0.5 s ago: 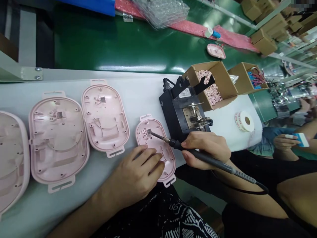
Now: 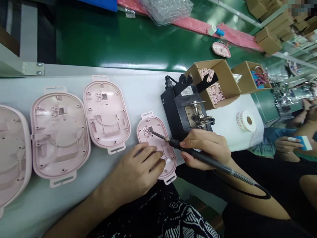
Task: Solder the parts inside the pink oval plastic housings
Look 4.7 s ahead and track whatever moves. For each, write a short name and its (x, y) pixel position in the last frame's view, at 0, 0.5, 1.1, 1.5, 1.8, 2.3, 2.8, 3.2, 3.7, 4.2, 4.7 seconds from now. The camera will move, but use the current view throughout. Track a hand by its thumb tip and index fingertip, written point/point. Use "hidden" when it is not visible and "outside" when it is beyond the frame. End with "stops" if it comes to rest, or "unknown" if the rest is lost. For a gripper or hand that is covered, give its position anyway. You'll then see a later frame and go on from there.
black soldering iron: (201, 156) (198, 161) (197, 159) (212, 148) (211, 136) (172, 156) (162, 158) (159, 158) (158, 161) (160, 157) (82, 147)
pink oval plastic housing: (157, 147) (156, 148) (156, 148) (155, 140) (149, 129) stops
pink oval plastic housing: (106, 114) (106, 114) (106, 114) (106, 114) (108, 116) (127, 142) (128, 143) (128, 143) (128, 144) (128, 145) (131, 155)
left hand: (160, 173)/(164, 163) (161, 173)/(165, 162) (160, 173)/(165, 163) (156, 164)/(163, 156) (128, 154)/(129, 137) (135, 176)/(140, 168) (136, 177)/(141, 167) (136, 177)/(141, 166) (136, 177)/(142, 166) (138, 178)/(143, 165) (80, 202)/(72, 185)
right hand: (181, 152)/(180, 149) (180, 156)/(178, 154) (181, 154)/(178, 153) (195, 146)/(193, 137) (222, 142)/(199, 123) (157, 146)/(149, 146) (146, 150)/(139, 149) (144, 150)/(136, 149) (143, 153)/(134, 152) (142, 147)/(133, 143) (55, 141)/(63, 140)

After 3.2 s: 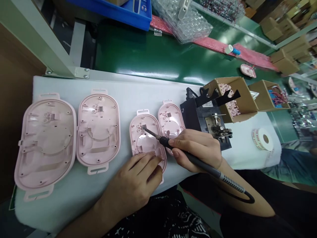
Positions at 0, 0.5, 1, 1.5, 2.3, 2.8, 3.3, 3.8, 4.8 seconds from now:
black soldering iron: (191, 158) (189, 161) (199, 156) (129, 139) (120, 141) (105, 139) (65, 157) (67, 155) (67, 158)
pink oval plastic housing: (148, 143) (148, 144) (148, 145) (151, 155) stops
left hand: (157, 176)/(162, 167) (157, 176)/(163, 167) (159, 177)/(164, 166) (115, 189)/(111, 171) (100, 171)/(108, 162) (94, 176)/(102, 163) (68, 185)/(68, 166) (59, 182)/(69, 166) (59, 181)/(70, 167)
right hand: (173, 150)/(169, 147) (172, 153)/(166, 150) (178, 146)/(171, 141) (110, 131)/(113, 131) (101, 135)/(104, 133) (78, 129)/(82, 123) (40, 152)/(49, 147) (42, 154)/(51, 148) (49, 153)/(50, 150)

